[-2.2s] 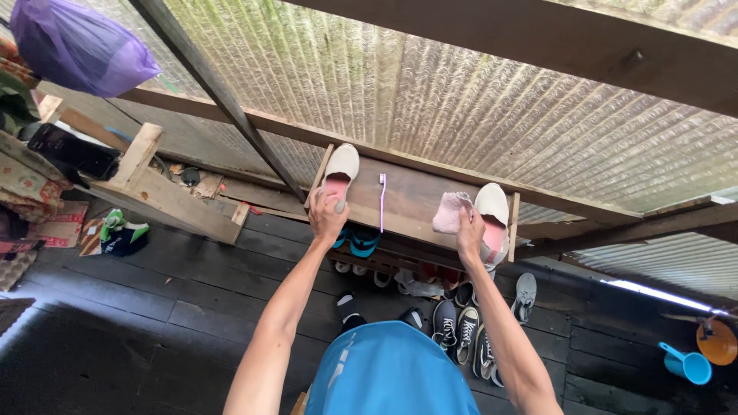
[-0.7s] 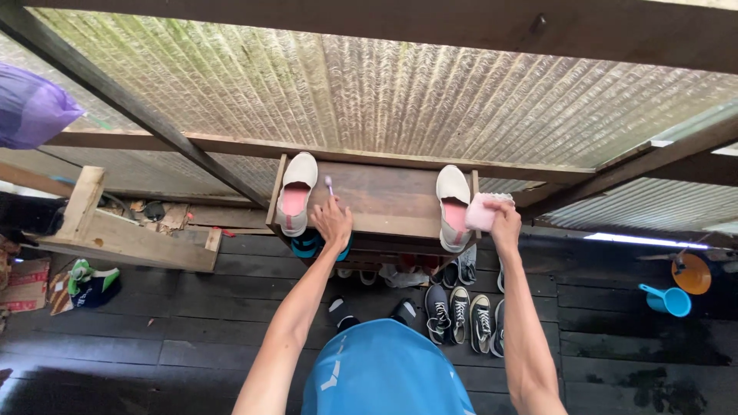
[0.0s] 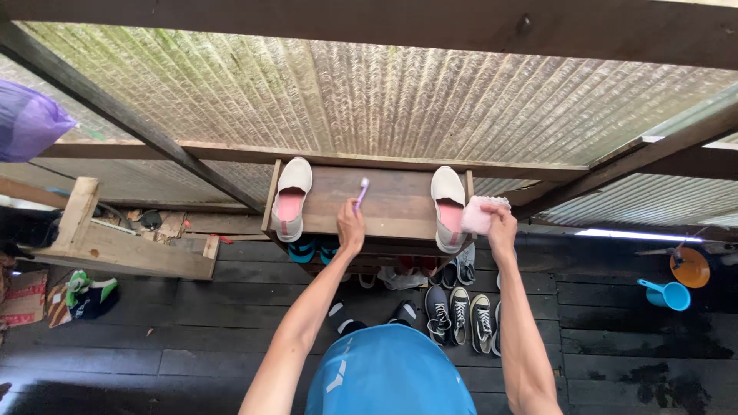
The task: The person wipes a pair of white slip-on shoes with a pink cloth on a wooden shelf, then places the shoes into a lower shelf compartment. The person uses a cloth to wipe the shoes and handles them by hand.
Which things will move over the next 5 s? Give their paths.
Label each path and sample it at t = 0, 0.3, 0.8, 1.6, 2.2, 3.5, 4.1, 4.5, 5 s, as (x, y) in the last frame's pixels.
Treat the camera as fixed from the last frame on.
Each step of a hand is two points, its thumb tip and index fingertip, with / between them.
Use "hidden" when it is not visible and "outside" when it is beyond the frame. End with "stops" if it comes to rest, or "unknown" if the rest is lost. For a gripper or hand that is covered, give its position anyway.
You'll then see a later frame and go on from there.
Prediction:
pink cloth: (480, 214) (477, 216) (470, 215) (486, 213) (488, 219) (435, 216) (448, 198) (427, 225) (438, 236)
purple toothbrush: (360, 198) (389, 198) (398, 198) stops
white slip-on shoe: (449, 209) (449, 209) (449, 209) (449, 209) (445, 210) (424, 221) stops
left hand: (357, 210)/(359, 202) (387, 214)/(388, 205) (398, 214)/(396, 205) (409, 210)/(404, 205) (459, 253)/(443, 245) (406, 235)/(403, 231) (406, 230)/(408, 230) stops
right hand: (494, 218)/(481, 206) (490, 218)/(477, 206) (481, 215)/(471, 204) (488, 214)/(497, 196) (488, 218)/(497, 209) (445, 230)/(423, 210) (456, 212)/(450, 194) (433, 234)/(421, 222) (438, 237)/(432, 229)

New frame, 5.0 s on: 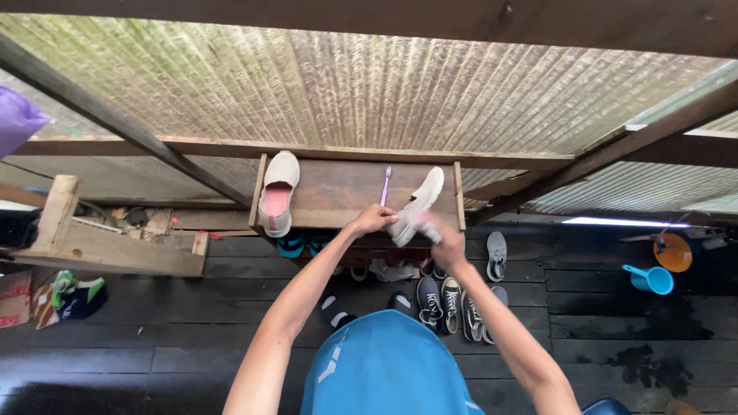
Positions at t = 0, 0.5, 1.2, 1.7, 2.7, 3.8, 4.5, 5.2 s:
pink cloth: (428, 226) (419, 202) (427, 226) (395, 245) (394, 252) (408, 250) (431, 193) (398, 245)
left hand: (397, 219)/(398, 217) (398, 214)/(400, 211) (401, 216)/(402, 218) (407, 212)/(403, 215) (411, 211)/(408, 215) (408, 209)/(410, 209) (407, 202)/(409, 202) (401, 205)/(404, 205)
right hand: (428, 227)/(422, 220) (427, 215)/(416, 194) (423, 231)/(422, 214) (408, 245)/(388, 233) (397, 254)/(385, 244) (414, 260)/(400, 247) (445, 206)/(434, 177) (410, 244)/(390, 235)

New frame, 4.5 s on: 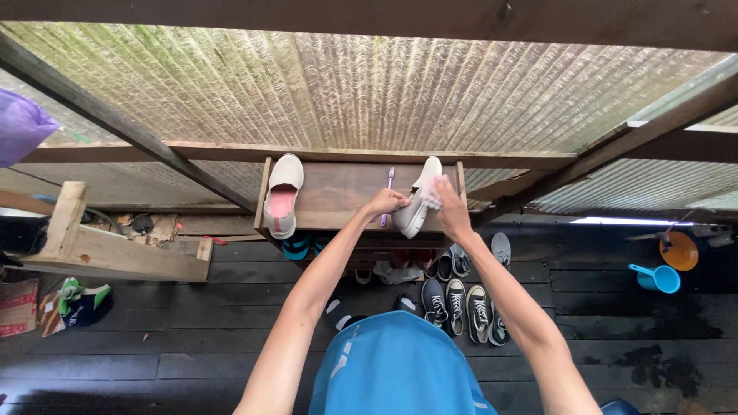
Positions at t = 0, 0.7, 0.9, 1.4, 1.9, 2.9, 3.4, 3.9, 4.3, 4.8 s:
pink cloth: (431, 193) (400, 244) (431, 208) (405, 225) (400, 244) (400, 246) (411, 215) (418, 245) (453, 183) (443, 190)
right hand: (446, 205)/(435, 177) (412, 244)/(392, 235) (441, 212)/(431, 190) (414, 231)/(395, 217) (406, 246)/(394, 236) (405, 250)/(390, 240) (426, 216)/(409, 199) (421, 245)/(413, 239) (459, 185)/(452, 175) (445, 201)/(441, 180)

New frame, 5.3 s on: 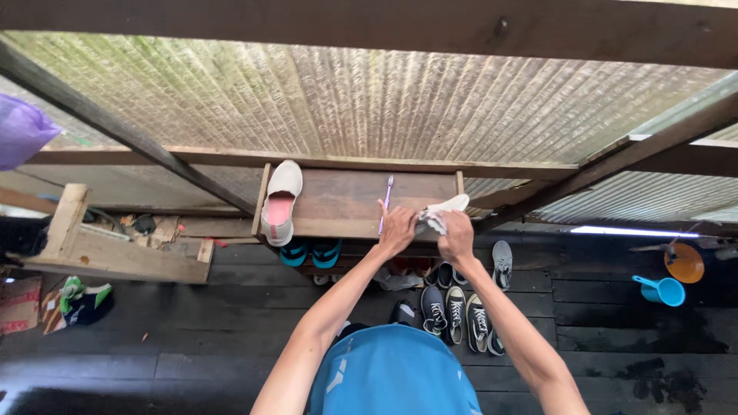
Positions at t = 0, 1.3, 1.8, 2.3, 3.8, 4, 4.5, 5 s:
pink cloth: (434, 219) (470, 195) (442, 210) (487, 192) (453, 233) (478, 225) (482, 207) (484, 221)
white slip-on shoe: (432, 216) (434, 206) (433, 208) (440, 209) (442, 216) (449, 220) (436, 218) (435, 219)
left hand: (419, 215)/(417, 220) (421, 209)/(417, 211) (428, 217)/(420, 218) (431, 223)/(426, 223) (424, 228)/(424, 227) (432, 233)/(425, 228) (455, 237)/(446, 200) (454, 237)/(448, 203)
right hand: (442, 229)/(434, 216) (476, 201)/(475, 185) (454, 223)/(441, 201) (489, 200)/(487, 193) (465, 237)/(446, 226) (492, 228)/(473, 213) (482, 207)/(476, 209) (485, 225)/(480, 214)

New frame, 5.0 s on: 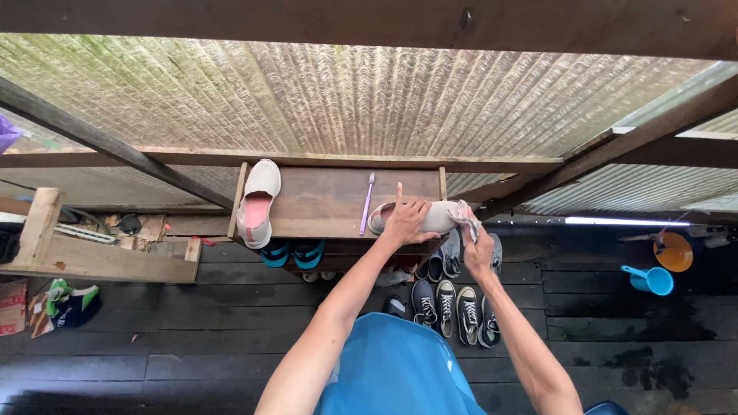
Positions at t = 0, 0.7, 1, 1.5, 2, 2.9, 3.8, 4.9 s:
pink cloth: (465, 219) (468, 205) (469, 220) (479, 230) (467, 209) (472, 209) (460, 220) (464, 219)
right hand: (465, 223)/(461, 212) (469, 207)/(461, 220) (468, 220)/(461, 232) (484, 228)/(476, 232) (463, 210)/(465, 219) (470, 212)/(469, 214) (459, 220)/(466, 205) (463, 225)/(467, 204)

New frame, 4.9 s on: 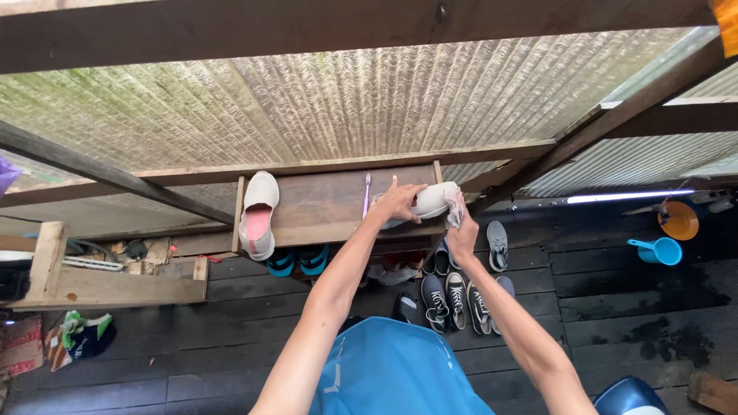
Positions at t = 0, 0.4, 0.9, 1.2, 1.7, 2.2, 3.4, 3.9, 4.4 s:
pink cloth: (455, 209) (446, 232) (479, 203) (462, 199) (467, 190) (457, 189) (436, 213) (431, 224) (440, 205)
white slip-on shoe: (420, 204) (417, 205) (415, 199) (404, 200) (408, 198) (411, 207) (398, 210) (396, 208) (391, 208)
left hand: (418, 225)/(426, 186) (417, 226)/(426, 186) (404, 204)/(432, 192) (397, 209)/(421, 188) (406, 204)/(420, 185) (399, 220)/(410, 204) (374, 205)/(362, 202) (388, 208)/(384, 203) (390, 203)/(396, 200)
right hand: (455, 215)/(458, 194) (447, 241)/(447, 227) (484, 200)/(484, 202) (467, 193)/(466, 196) (454, 185)/(466, 184) (449, 188)/(452, 183) (420, 218)/(434, 208) (425, 224)/(430, 217) (439, 208)/(440, 192)

